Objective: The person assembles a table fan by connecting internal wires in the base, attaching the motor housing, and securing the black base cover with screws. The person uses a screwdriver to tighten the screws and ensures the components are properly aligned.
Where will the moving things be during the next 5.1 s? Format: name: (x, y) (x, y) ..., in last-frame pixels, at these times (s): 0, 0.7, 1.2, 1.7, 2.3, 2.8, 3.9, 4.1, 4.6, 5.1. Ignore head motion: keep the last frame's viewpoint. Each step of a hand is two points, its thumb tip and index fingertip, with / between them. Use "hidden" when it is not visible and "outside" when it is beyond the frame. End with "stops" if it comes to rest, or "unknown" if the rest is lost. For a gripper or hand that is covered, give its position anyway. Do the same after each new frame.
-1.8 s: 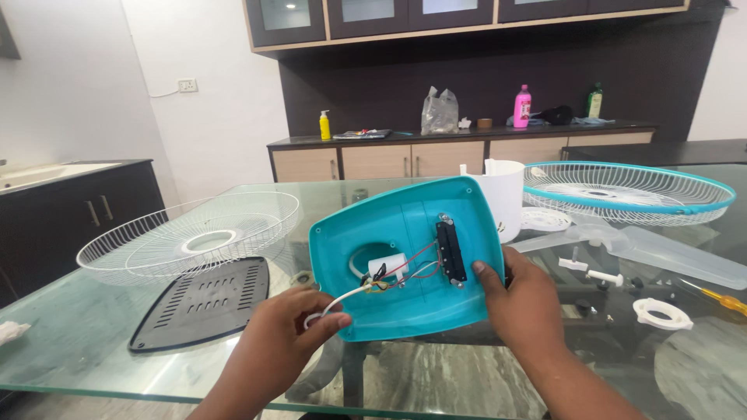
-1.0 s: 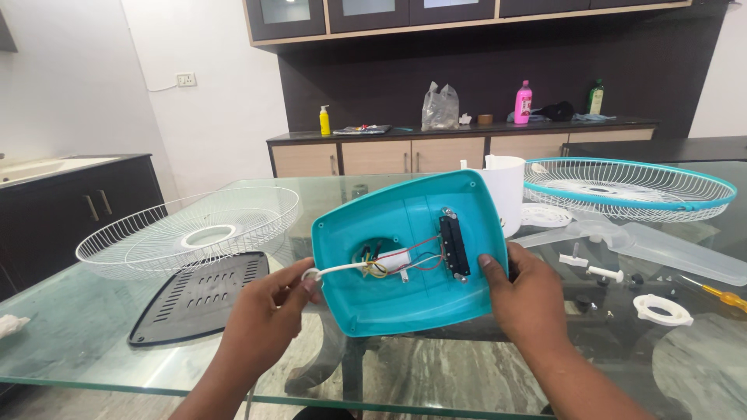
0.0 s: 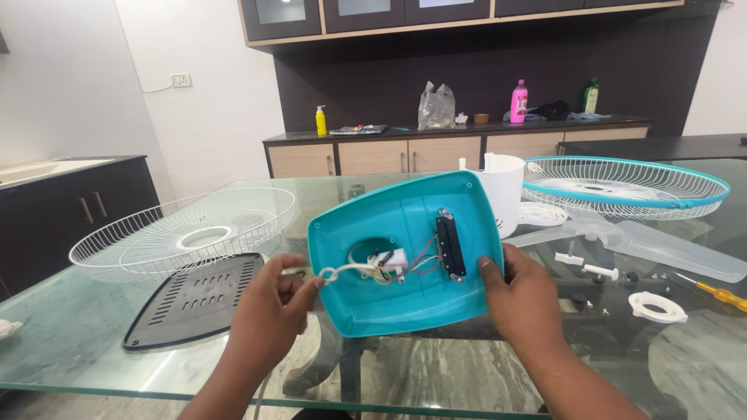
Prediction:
teal fan base: (405, 257) (433, 233) (426, 224) (421, 235) (426, 237) (418, 231) (449, 225) stops
black vented base cover: (195, 300) (195, 300) (195, 300) (195, 300) (198, 300) (190, 350) (445, 262) (462, 251) (494, 258) (453, 232)
white power cord: (327, 275) (377, 277) (354, 294) (335, 292) (323, 314) (366, 326) (364, 328) (364, 329) (352, 288) (355, 281)
left hand: (319, 283)/(310, 269) (373, 281)/(370, 276) (360, 275)/(365, 273) (326, 311)/(336, 297) (252, 330)/(232, 321) (189, 395)/(179, 395) (350, 268)/(363, 256) (392, 315)/(342, 279) (343, 306)/(339, 290) (349, 281)/(344, 279)
right hand: (484, 260)/(484, 252) (500, 205)/(501, 202) (377, 291)/(374, 265) (362, 322)/(361, 265) (362, 324)/(360, 259) (377, 324)/(358, 271) (508, 266)/(488, 257) (518, 263)/(497, 253) (512, 191)/(516, 172) (428, 195)/(440, 169)

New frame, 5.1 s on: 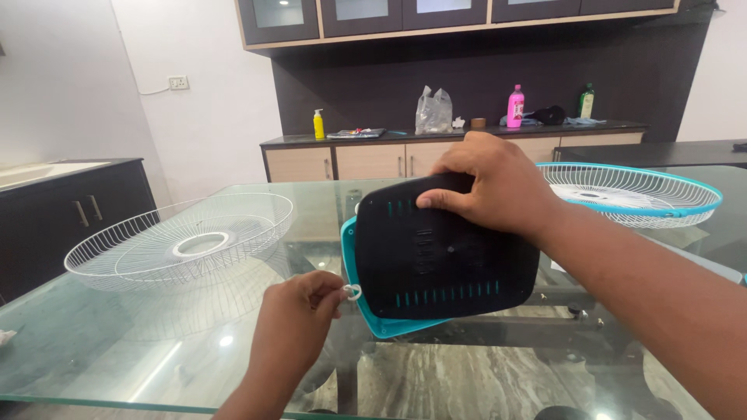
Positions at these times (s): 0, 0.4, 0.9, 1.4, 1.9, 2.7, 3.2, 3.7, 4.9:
teal fan base: (403, 271) (414, 262) (415, 258) (408, 187) (405, 200) (406, 209) (392, 208) (377, 236) hidden
black vented base cover: (447, 247) (447, 260) (420, 261) (414, 179) (408, 193) (409, 206) (395, 209) (377, 238) (386, 266)
white power cord: (351, 292) (354, 281) (287, 379) (297, 369) stops
left hand: (345, 292)/(340, 290) (356, 287)/(339, 273) (344, 273)/(352, 259) (295, 161)/(332, 191) (281, 180)/(325, 209) (313, 178)/(333, 214) (288, 194)/(317, 224) (272, 233)/(302, 248) (312, 277)/(315, 274)
right hand: (423, 207)/(435, 181) (424, 221)/(432, 193) (392, 221)/(406, 195) (374, 105)/(401, 95) (372, 120)/(401, 85) (373, 131)/(388, 96) (475, 177)/(474, 187) (460, 185)/(472, 191) (452, 196)/(461, 215)

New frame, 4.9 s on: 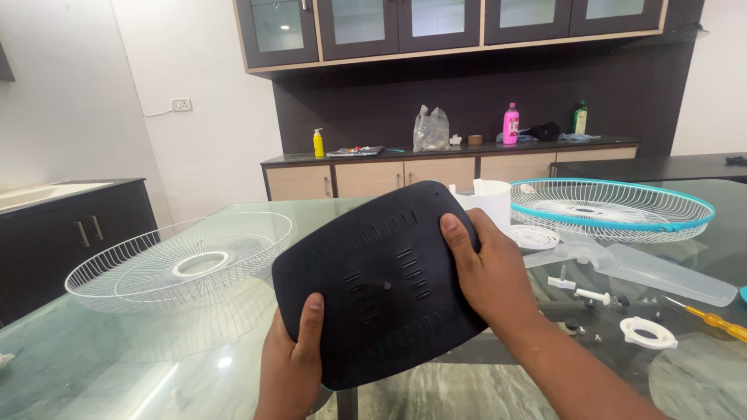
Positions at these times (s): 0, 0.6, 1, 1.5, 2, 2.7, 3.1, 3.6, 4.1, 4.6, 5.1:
black vented base cover: (383, 285) (370, 272) (371, 273) (389, 275) (390, 279) (380, 287) (377, 286) (383, 285) (385, 287) stops
left hand: (311, 296)/(315, 292) (300, 284)/(312, 296) (303, 285)/(315, 303) (328, 269)/(303, 252) (376, 227)/(354, 251) (326, 262)/(341, 289) (324, 263)/(337, 286) (345, 216)/(329, 200) stops
right hand: (447, 216)/(457, 234) (436, 245)/(445, 246) (430, 271)/(432, 269) (454, 257)/(464, 255) (470, 251)/(466, 254) (430, 241)/(435, 232) (426, 237)/(432, 229) (440, 230)/(440, 242) (460, 265)/(458, 268) (630, 297)/(632, 284) (600, 323)/(602, 308)

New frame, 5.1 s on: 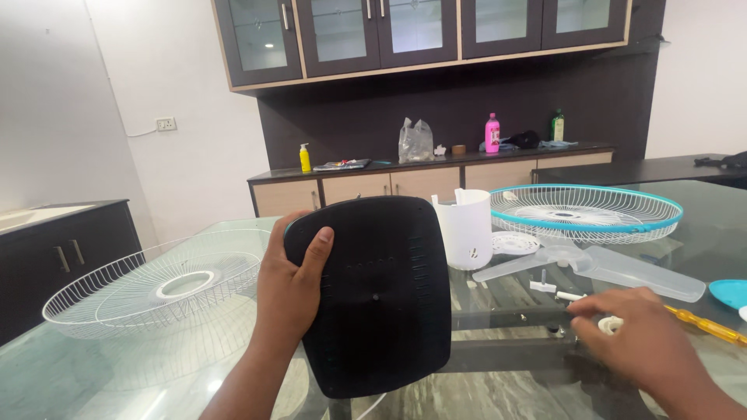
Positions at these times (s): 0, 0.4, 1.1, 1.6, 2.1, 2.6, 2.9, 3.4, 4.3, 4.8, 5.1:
right hand: (581, 325)/(582, 310) (568, 343)/(571, 337) (607, 295)/(614, 300) (549, 344)/(540, 328) (544, 346)/(536, 327) (555, 326)/(549, 311) (559, 305)/(556, 305) (562, 298)/(561, 299) (542, 344)/(543, 330) (545, 338)/(549, 334) (555, 325)/(561, 325)

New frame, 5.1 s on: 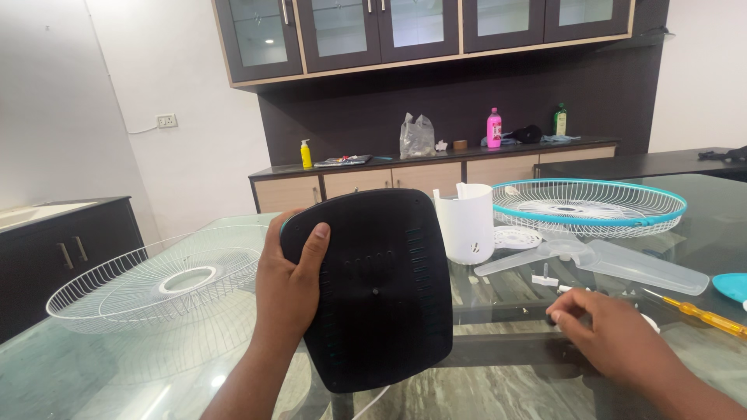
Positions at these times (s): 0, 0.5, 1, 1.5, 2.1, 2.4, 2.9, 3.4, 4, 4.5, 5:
teal fan base: hidden hidden hidden hidden hidden hidden hidden hidden (338, 288) (365, 291) (397, 294)
black vented base cover: (375, 291) (374, 290) (374, 290) (376, 290) (384, 287) (393, 282) (363, 301) (340, 318) (338, 298) (395, 279) (399, 297)
black rubber foot with screw: (551, 317) (562, 294) (600, 284) (594, 293) (572, 309) (560, 306) (560, 313) (554, 315) (550, 321) (529, 259) (447, 201)
left hand: (322, 226)/(308, 216) (322, 226)/(309, 216) (322, 227)/(310, 217) (325, 225)/(311, 214) (349, 215)/(336, 188) (365, 210)/(357, 180) (394, 243)/(406, 217) (394, 299)/(419, 273) (398, 327)/(416, 292) (438, 194)/(406, 177) (415, 202)/(428, 194)
right hand: (556, 318)/(563, 317) (561, 296)/(566, 307) (614, 270)/(594, 289) (608, 276)/(587, 290) (577, 291)/(566, 313) (570, 299)/(559, 309) (570, 307)/(559, 310) (560, 314)/(558, 315) (552, 321)/(551, 320) (533, 258)/(527, 261) (453, 207)/(444, 202)

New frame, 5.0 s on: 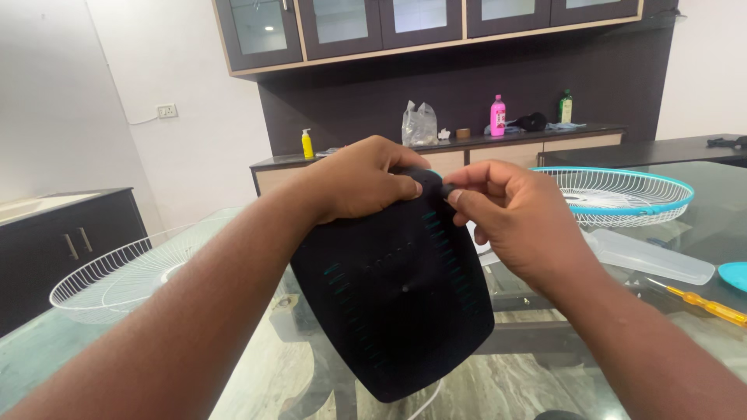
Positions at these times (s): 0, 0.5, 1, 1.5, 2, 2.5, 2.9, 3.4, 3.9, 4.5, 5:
teal fan base: (397, 285) (403, 288) hidden hidden hidden hidden hidden hidden (370, 292) (366, 292) (362, 297)
black vented base cover: (399, 287) (405, 291) (400, 293) (399, 294) (370, 294) (371, 292) (371, 293) (373, 294) (373, 292) (370, 294) (366, 298)
yellow screwdriver: (703, 303) (703, 303) (703, 303) (703, 303) (703, 303) (703, 303) (703, 303) (703, 303) (703, 303) (700, 300) (673, 259)
black rubber foot with screw: (448, 190) (441, 186) (449, 190) (450, 191) (428, 199) (428, 200) (421, 202) (431, 202) (436, 205) (431, 205) (423, 204)
left hand: (415, 191)/(429, 182) (423, 198)/(437, 183) (435, 197)/(445, 181) (444, 194)/(441, 175) (354, 236)/(356, 183) (357, 223)/(350, 191) (358, 223)/(350, 193) (359, 217)/(344, 190) (428, 214)/(430, 189) (425, 212)/(424, 188) (419, 213)/(415, 191)
right hand: (454, 196)/(445, 191) (446, 193)/(442, 183) (452, 197)/(452, 188) (454, 190)/(437, 182) (432, 202)/(429, 189) (432, 206)/(439, 207) (424, 206)/(438, 207) (434, 207)/(437, 199) (439, 199)/(442, 207) (689, 298)/(698, 277) (677, 264)/(685, 272)

